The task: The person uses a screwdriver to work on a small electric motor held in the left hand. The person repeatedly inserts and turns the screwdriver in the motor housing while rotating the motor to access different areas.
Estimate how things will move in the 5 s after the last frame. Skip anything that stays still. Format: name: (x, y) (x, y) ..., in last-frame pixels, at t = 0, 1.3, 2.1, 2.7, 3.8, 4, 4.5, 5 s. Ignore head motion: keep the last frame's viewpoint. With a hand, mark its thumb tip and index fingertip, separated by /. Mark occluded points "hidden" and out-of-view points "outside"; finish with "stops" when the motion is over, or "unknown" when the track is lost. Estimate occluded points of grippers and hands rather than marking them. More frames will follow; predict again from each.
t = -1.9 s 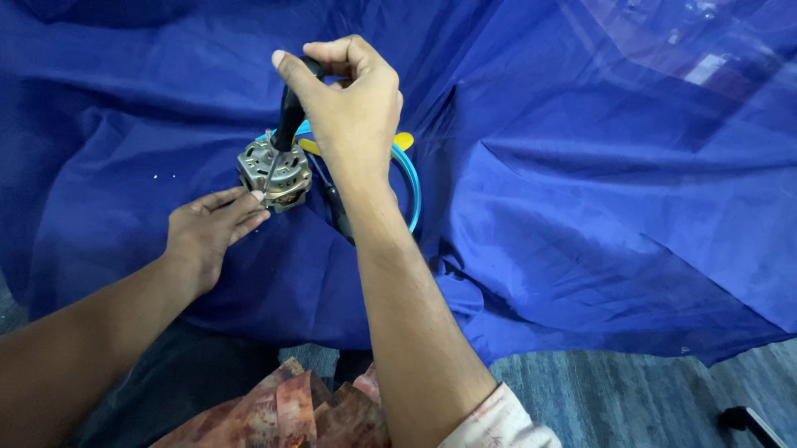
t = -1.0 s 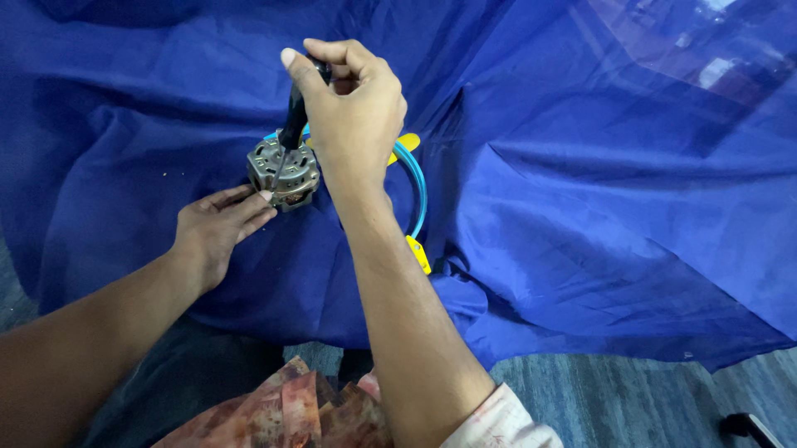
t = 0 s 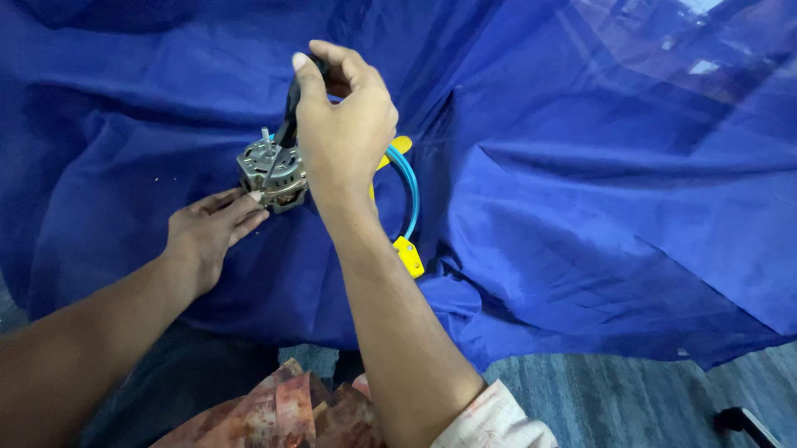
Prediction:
right hand: (303, 57)/(320, 47) (292, 64)/(316, 43) (294, 57)/(318, 31) (272, 61)/(301, 56) (287, 74)/(309, 52) (290, 75)/(313, 56) (277, 56)/(305, 56) (278, 47)/(292, 41)

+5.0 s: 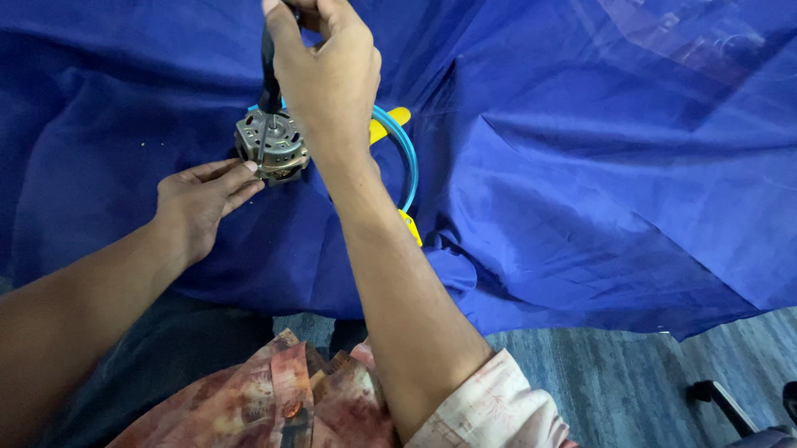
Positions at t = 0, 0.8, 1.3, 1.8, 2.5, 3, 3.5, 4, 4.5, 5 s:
right hand: outside (279, 0)/(289, 9) (272, 2)/(288, 12) (260, 11)/(299, 21) (275, 15)/(294, 18) (271, 20)/(304, 30) (271, 18)/(294, 4) (274, 14)/(302, 13) (284, 10)/(300, 12) (272, 5)/(294, 8)

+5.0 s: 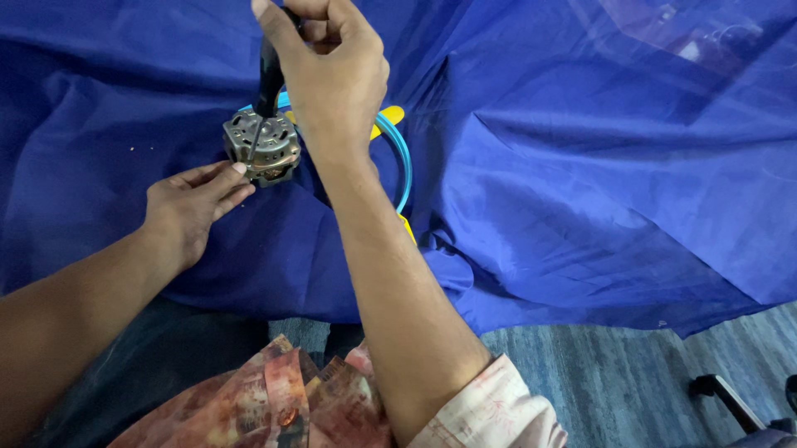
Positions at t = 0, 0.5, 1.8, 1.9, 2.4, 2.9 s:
right hand: (262, 4)/(285, 8) (260, 13)/(287, 9) (281, 11)/(307, 33) (280, 13)/(315, 44) (288, 23)/(310, 47) (269, 19)/(294, 37)

